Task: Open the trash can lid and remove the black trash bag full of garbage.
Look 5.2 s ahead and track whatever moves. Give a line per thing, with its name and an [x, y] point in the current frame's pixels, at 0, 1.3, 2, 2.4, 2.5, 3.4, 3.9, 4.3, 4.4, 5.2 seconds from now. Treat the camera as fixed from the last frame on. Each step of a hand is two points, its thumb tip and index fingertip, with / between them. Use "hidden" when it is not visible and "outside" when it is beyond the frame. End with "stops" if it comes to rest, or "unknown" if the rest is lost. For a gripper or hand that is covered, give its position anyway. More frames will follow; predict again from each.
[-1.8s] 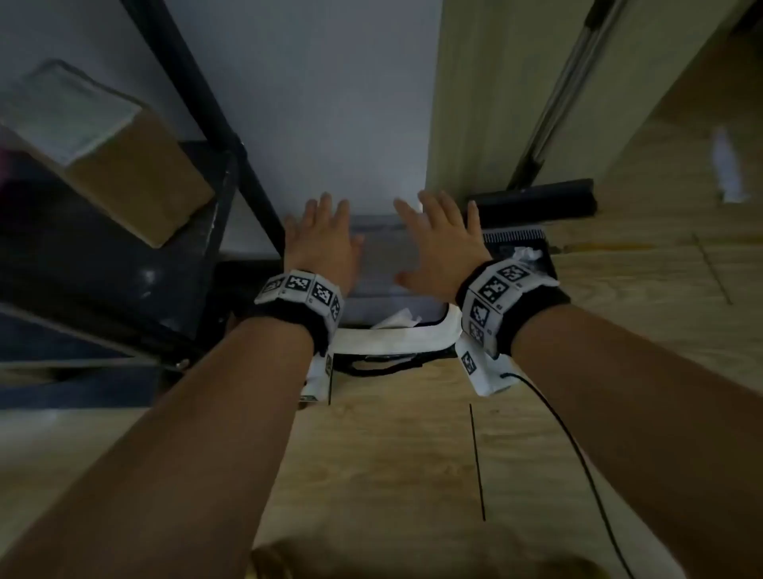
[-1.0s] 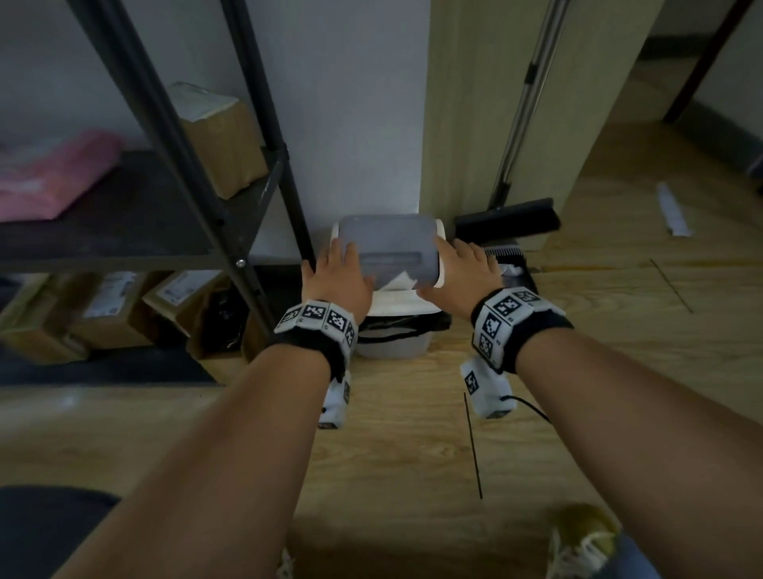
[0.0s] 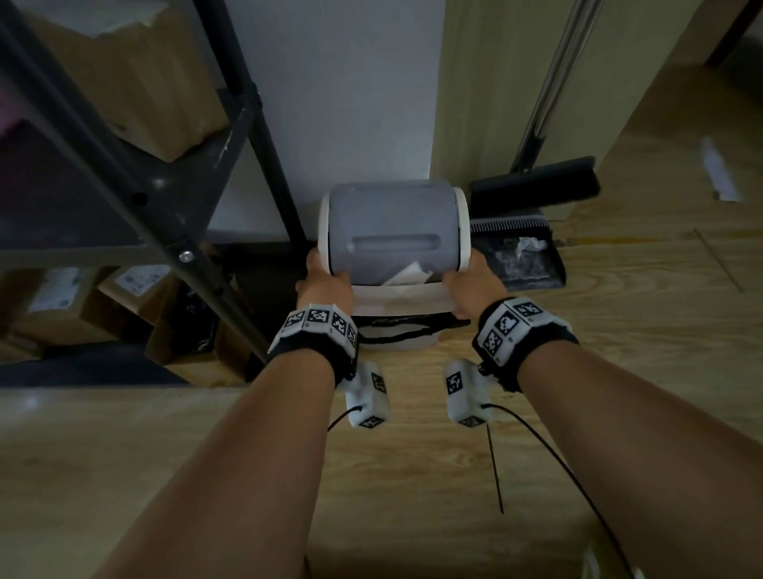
gray swing lid with white frame: [393, 239] [414, 327] [414, 312] [404, 282] [401, 275] [414, 277] [410, 246] [418, 248] [418, 249] [444, 252]
black trash bag full of garbage: [399, 327] [425, 435] [420, 351] stops
white plastic trash can body: [397, 338] [419, 432] stops
left hand: [335, 275]/[316, 253] [339, 383]/[328, 364] [334, 368]/[323, 355] [318, 340]/[294, 302] [314, 334]/[282, 294] [331, 336]/[307, 299] [343, 327]/[297, 300] [368, 349]/[358, 302] [388, 368]/[395, 320] [369, 351]/[359, 292]
right hand: [444, 275]/[459, 253] [493, 373]/[499, 375] [500, 353]/[487, 338] [491, 333]/[489, 304] [487, 330]/[487, 294] [481, 340]/[482, 325] [483, 321]/[518, 277] [484, 317]/[516, 286] [484, 317]/[515, 287] [516, 316]/[537, 288]

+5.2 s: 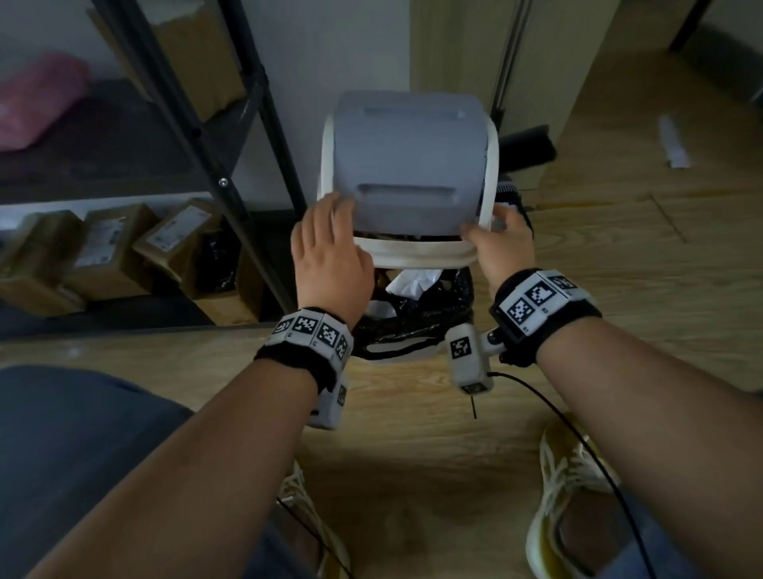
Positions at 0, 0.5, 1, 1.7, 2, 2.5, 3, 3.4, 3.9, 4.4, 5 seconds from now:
gray swing lid with white frame: [409, 177] [551, 177] [607, 248] [545, 307] stops
black trash bag full of garbage: [411, 302] [411, 302] [411, 302] [411, 302] [411, 302] [411, 302] [411, 302] [399, 282] [398, 275] [404, 274] [407, 296]
white plastic trash can body: [399, 351] [399, 351] [399, 351] [399, 351] [399, 351] [399, 351] [399, 351] [399, 351] [399, 351] [419, 342] [424, 365]
left hand: [356, 247]/[348, 204] [475, 207]/[448, 184] [547, 253]/[530, 242] [524, 318]/[505, 296] [534, 311]/[516, 287] [527, 252]/[518, 220] [361, 267]/[354, 244] [356, 296]/[357, 284] [365, 302]/[364, 294] [382, 321]/[402, 319] [349, 259]/[344, 273]
right hand: [463, 225]/[481, 208] [593, 234]/[597, 229] [640, 301]/[638, 299] [607, 341]/[600, 339] [600, 328]/[601, 325] [583, 273]/[590, 262] [484, 256]/[481, 246] [480, 310]/[473, 313] [477, 309]/[475, 304] [483, 255]/[475, 251] [476, 240]/[489, 241]

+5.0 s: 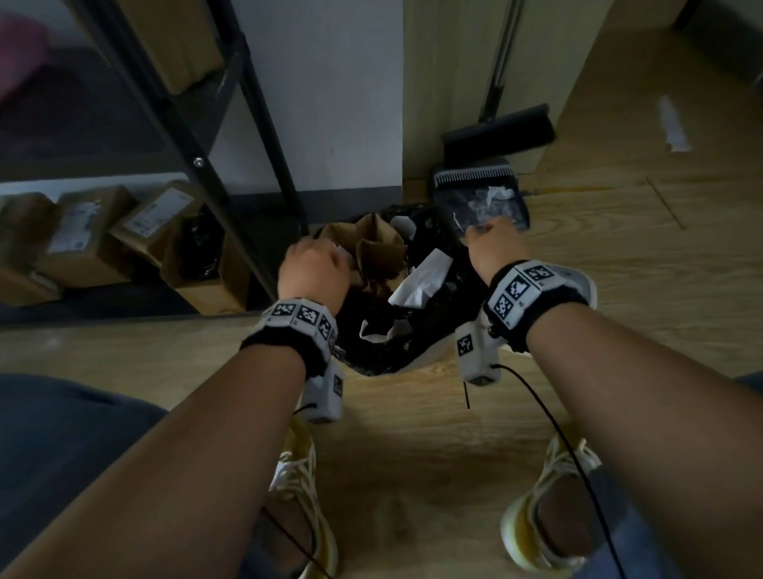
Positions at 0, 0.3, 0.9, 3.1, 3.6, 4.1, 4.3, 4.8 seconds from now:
black trash bag full of garbage: [399, 286] [391, 287] [396, 289] [403, 258] [409, 247] [410, 250] [411, 258] [409, 258]
left hand: [338, 246]/[333, 261] [310, 258]/[303, 263] [327, 265]/[314, 273] [337, 321]/[335, 322] [325, 277]/[321, 280] [310, 255]/[320, 255] [332, 245]/[327, 256] [335, 247]/[325, 251]
right hand: [473, 226]/[486, 227] [467, 233]/[471, 238] [433, 207]/[425, 200] [477, 295]/[472, 294] [481, 263]/[483, 268] [492, 242]/[500, 250] [491, 227]/[530, 221] [494, 235]/[484, 244]

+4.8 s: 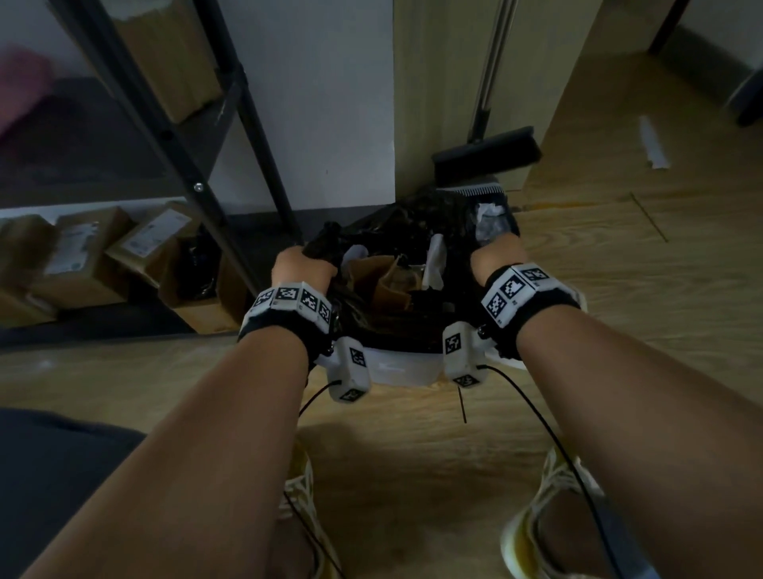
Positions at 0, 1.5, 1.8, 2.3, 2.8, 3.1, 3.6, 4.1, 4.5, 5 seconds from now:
black trash bag full of garbage: [403, 275] [377, 292] [389, 289] [402, 283] [427, 286] [424, 288] [420, 288] [420, 289] [419, 291] [410, 294]
left hand: [331, 266]/[321, 269] [363, 241]/[369, 264] [357, 212]/[366, 230] [376, 160]/[381, 176] [435, 224]/[449, 227] [452, 217]/[444, 233] [434, 213]/[423, 236] [431, 215]/[418, 240] [399, 207]/[400, 237] [381, 194]/[384, 212]
right hand: [485, 252]/[475, 260] [382, 249]/[381, 238] [412, 217]/[398, 223] [441, 147]/[439, 160] [449, 169]/[438, 166] [443, 156]/[432, 151] [450, 228]/[429, 208] [457, 225]/[441, 225] [478, 192]/[485, 203] [419, 274]/[415, 271]

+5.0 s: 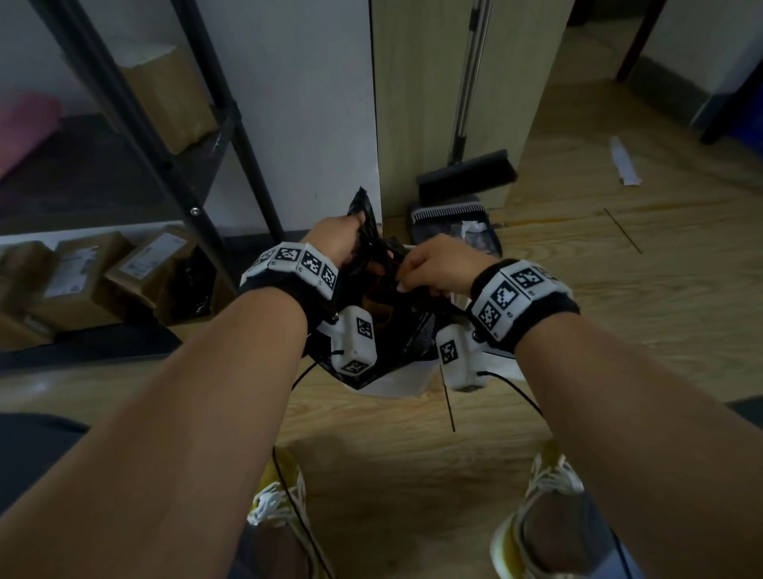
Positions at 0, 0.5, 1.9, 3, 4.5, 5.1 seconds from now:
left hand: [362, 214]/[367, 231] [346, 197]/[376, 234] [355, 196]/[377, 227] [365, 219]/[374, 221] [314, 253]/[302, 248] [361, 265]/[353, 273]
right hand: [397, 285]/[394, 283] [416, 282]/[411, 288] [394, 280]/[393, 226] [393, 256]/[385, 247] [479, 241]/[484, 236] [408, 254]/[417, 260]

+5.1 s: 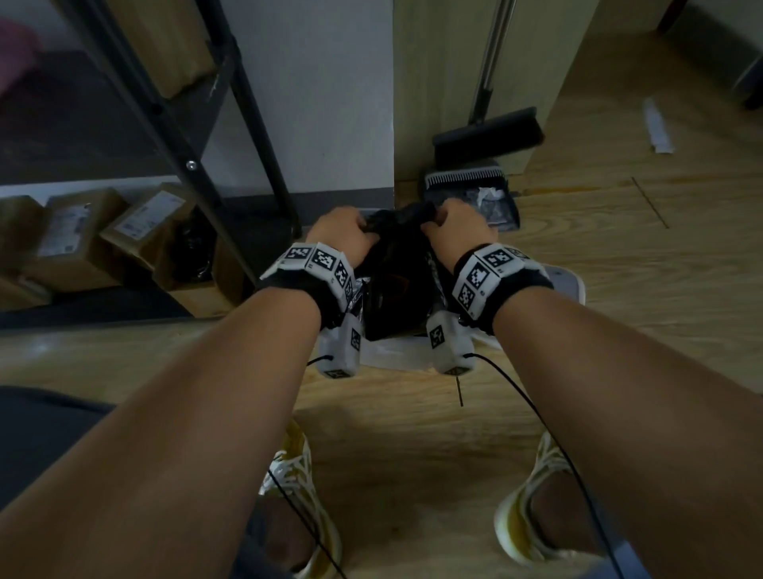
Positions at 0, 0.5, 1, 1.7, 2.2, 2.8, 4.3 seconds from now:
black trash bag full of garbage: [399, 277] [399, 277] [402, 281] [407, 278] [417, 275] [422, 280] [418, 281]
left hand: [376, 232]/[366, 241] [352, 236]/[333, 248] [345, 247]/[328, 251] [362, 233]/[344, 238] [394, 220]/[400, 239] [432, 237]/[427, 236] [412, 232]/[418, 227]
right hand: [427, 221]/[436, 229] [466, 237]/[461, 240] [470, 245]/[466, 245] [456, 239]/[459, 242] [451, 212]/[448, 207] [449, 195]/[445, 192] [426, 255]/[424, 260]

